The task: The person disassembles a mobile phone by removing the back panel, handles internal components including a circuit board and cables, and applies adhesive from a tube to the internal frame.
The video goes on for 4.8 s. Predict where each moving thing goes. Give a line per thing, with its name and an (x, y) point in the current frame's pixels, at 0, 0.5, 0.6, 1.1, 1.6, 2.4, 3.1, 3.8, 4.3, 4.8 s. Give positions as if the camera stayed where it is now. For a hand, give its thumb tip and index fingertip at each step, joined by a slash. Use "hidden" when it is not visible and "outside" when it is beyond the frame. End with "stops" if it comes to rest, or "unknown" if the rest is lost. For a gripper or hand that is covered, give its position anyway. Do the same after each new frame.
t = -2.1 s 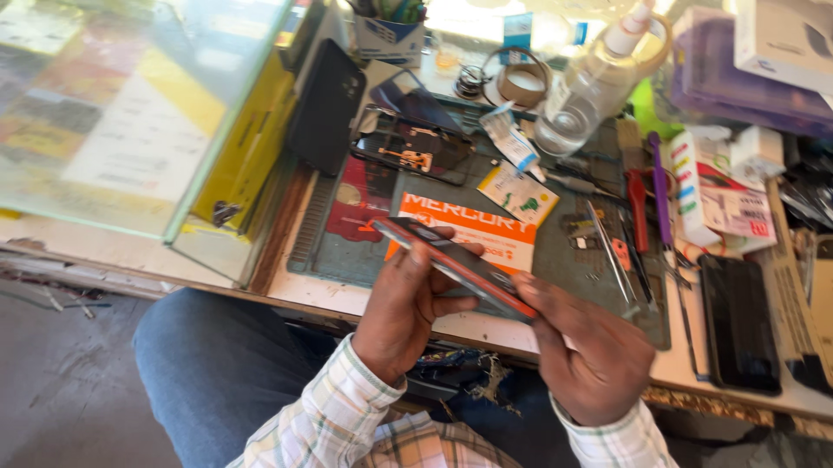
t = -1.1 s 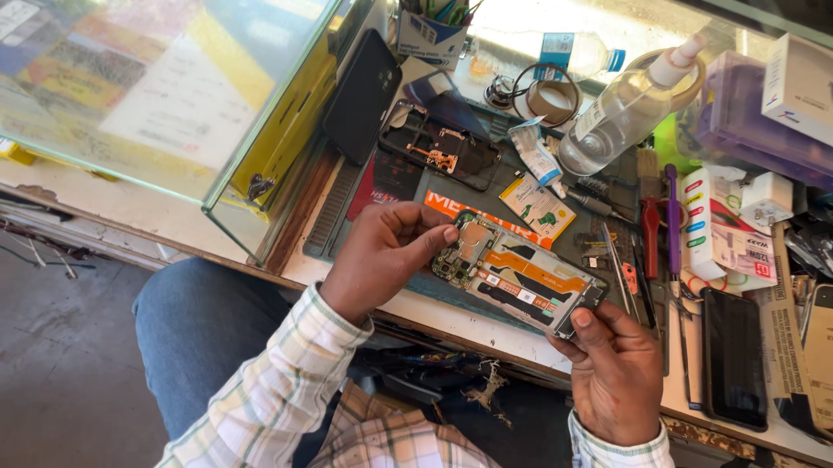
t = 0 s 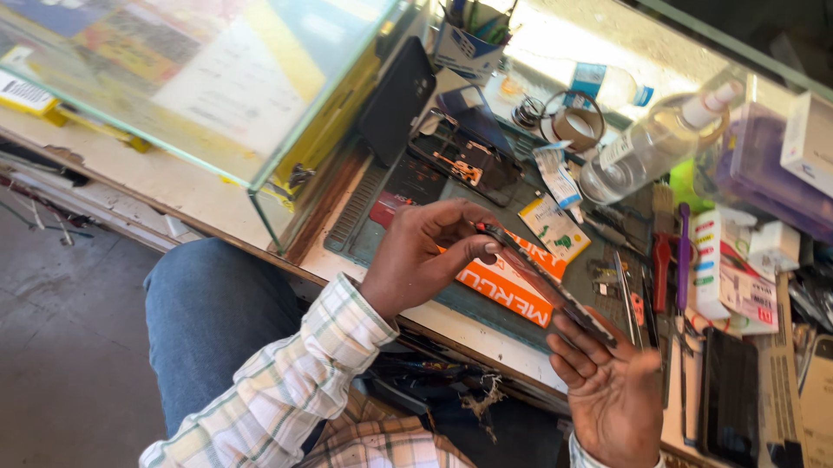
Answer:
phone chassis with circuit board: (549, 286) (546, 278) (547, 278) (544, 296) (529, 292) (500, 292) (494, 288) (492, 281) stops
left hand: (494, 244)/(498, 227) (490, 238)/(492, 228) (492, 239)/(491, 228) (473, 252)/(487, 232) (482, 272)/(488, 226) (455, 226)/(480, 215) (469, 244)/(484, 212) (488, 280)/(477, 169) (483, 279)/(476, 173) (487, 293)/(474, 169)
right hand: (630, 351)/(588, 313) (575, 335)/(578, 325) (576, 335)/(579, 327) (591, 345)/(607, 327) (590, 356)/(593, 329) (522, 370)/(529, 340) (514, 362)/(520, 331) (513, 358)/(516, 329) stops

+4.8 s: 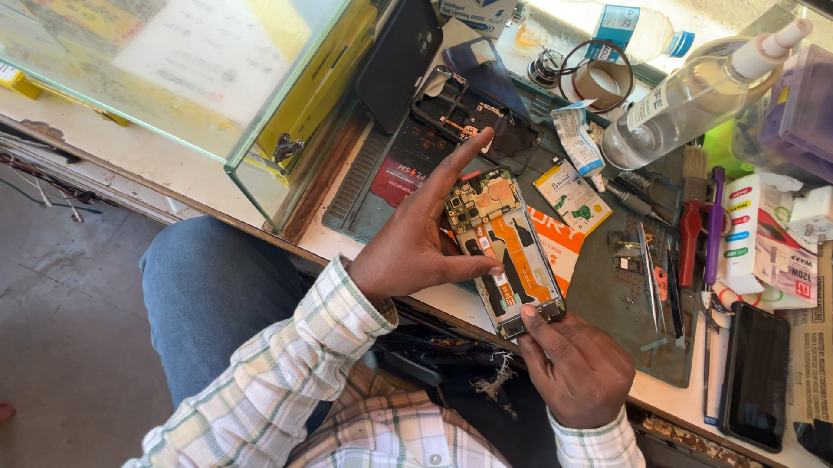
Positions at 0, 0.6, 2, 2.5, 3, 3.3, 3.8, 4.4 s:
phone chassis with circuit board: (505, 252) (500, 252) (507, 238) (506, 238) (504, 241) (503, 240) (540, 261) (546, 266)
left hand: (498, 270)/(485, 131) (491, 244)/(470, 114) (493, 216)/(510, 191) (491, 210)/(508, 187) (488, 212)/(507, 188) (488, 213)/(507, 189) (526, 249)/(551, 221) (531, 255)/(548, 237)
right hand: (525, 331)/(530, 304) (519, 333)/(525, 303) (511, 325)/(520, 296) (506, 325)/(517, 297) (504, 325)/(514, 299) (501, 335)/(512, 305) (542, 259)/(574, 187) (543, 252)/(552, 217)

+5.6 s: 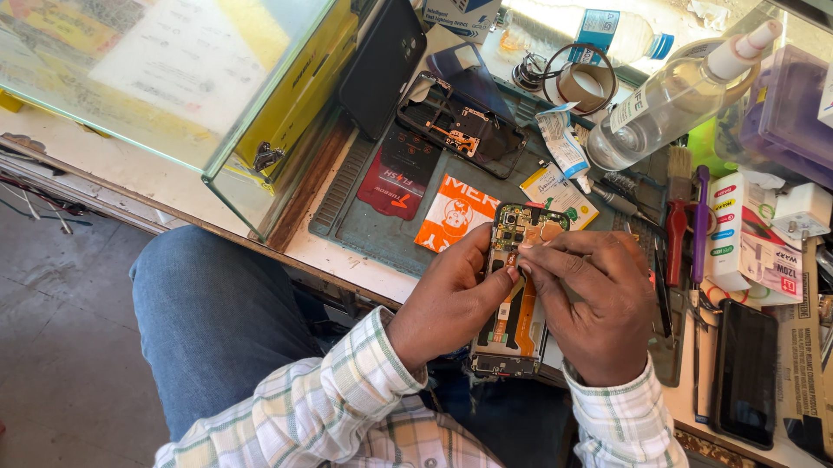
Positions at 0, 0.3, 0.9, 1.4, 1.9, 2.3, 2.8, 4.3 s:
left hand: (517, 269)/(530, 241) (519, 270)/(530, 238) (517, 266)/(529, 252) (517, 264)/(529, 249) (517, 263)/(528, 247) (513, 262)/(527, 248) (511, 263)/(526, 249) (504, 255)/(525, 248)
right hand: (526, 266)/(530, 245) (526, 266)/(527, 246) (525, 263)/(533, 253) (521, 262)/(532, 253) (520, 259)/(531, 250) (519, 262)/(528, 252) (519, 262)/(522, 246) (521, 276)/(513, 253)

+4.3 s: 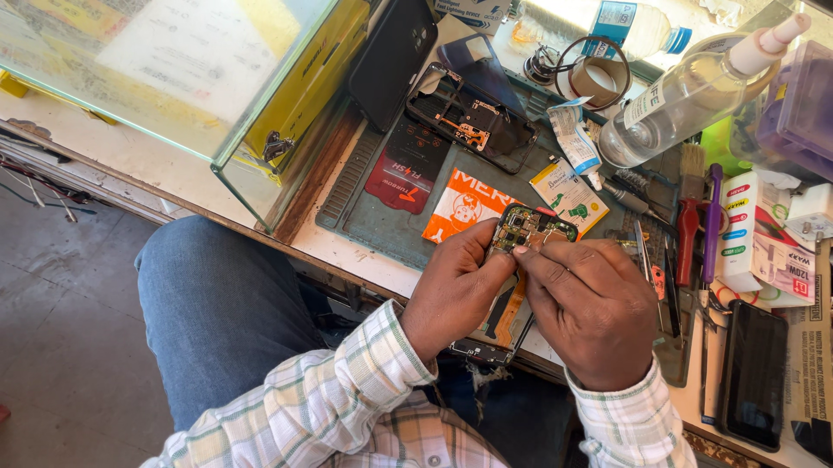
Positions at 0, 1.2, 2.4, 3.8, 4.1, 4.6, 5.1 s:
right hand: (532, 273)/(525, 249) (536, 266)/(543, 245) (532, 273)/(533, 254) (532, 273)/(529, 250) (531, 275)/(526, 253) (539, 282)/(523, 255) (557, 285)/(572, 259)

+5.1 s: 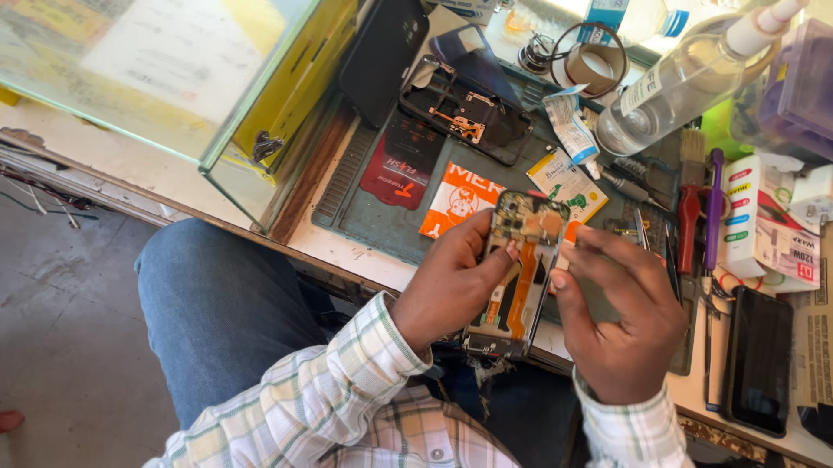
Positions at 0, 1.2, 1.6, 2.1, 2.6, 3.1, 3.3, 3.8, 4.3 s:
phone chassis with circuit board: (514, 276) (528, 252) (523, 247) (551, 245) (555, 243) (496, 205) (456, 203) (419, 262) (426, 277)
phone screen with green backing: hidden hidden hidden hidden (587, 264) (569, 257) (583, 247) (525, 214) (509, 213)
left hand: (521, 246)/(533, 233) (539, 261)/(517, 190) (542, 247)/(516, 174) (597, 256)/(532, 182) (606, 248)/(533, 198) (547, 196)/(492, 156) (505, 190)/(453, 137) (420, 256)/(439, 171) (420, 273)/(446, 184)
right hand: (553, 274)/(566, 247) (562, 302)/(578, 265) (523, 321)/(546, 278) (561, 305)/(554, 247) (575, 306)/(565, 235) (590, 291)/(567, 245) (622, 270)/(576, 228) (543, 233)/(532, 187) (521, 228)/(528, 188)

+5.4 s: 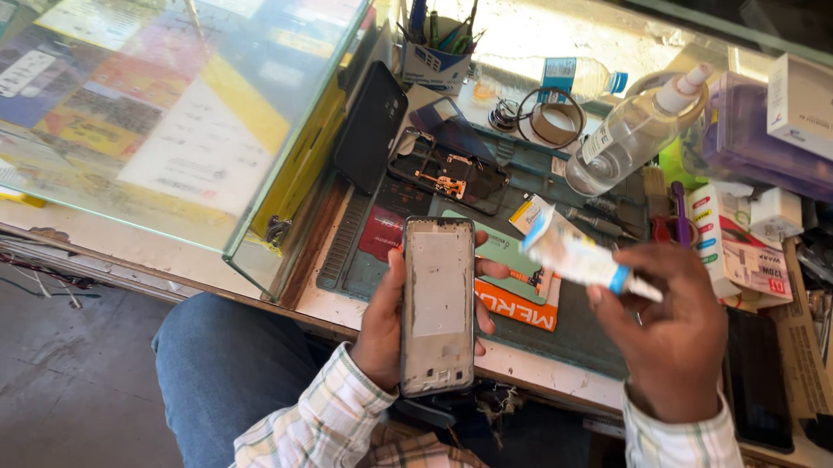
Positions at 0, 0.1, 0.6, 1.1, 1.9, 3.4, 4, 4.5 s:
phone chassis with circuit board: (439, 307) (437, 315) (443, 342) (461, 366) (467, 368) (455, 359) (468, 372) (424, 336)
white and blue glue tube: (579, 257) (586, 288) (611, 339) (577, 330) (541, 331) (529, 317) (563, 300) (622, 314)
small white glue cap: (647, 291) (660, 318) (688, 333) (648, 340) hidden (651, 359) (651, 353) hidden
left hand: (389, 244)/(479, 235) (392, 250)/(486, 245) (403, 272)/(492, 269) (430, 290)/(519, 301) (442, 309)/(507, 333) (415, 304)/(490, 326) (428, 312)/(513, 332) (385, 275)/(461, 270)
right hand: (595, 292)/(623, 258) (604, 318)/(633, 284) (646, 346)/(658, 321) (608, 351)/(630, 320) (580, 340)/(575, 350) (662, 365)/(665, 343) (546, 322)/(543, 303) (639, 331)/(628, 285)

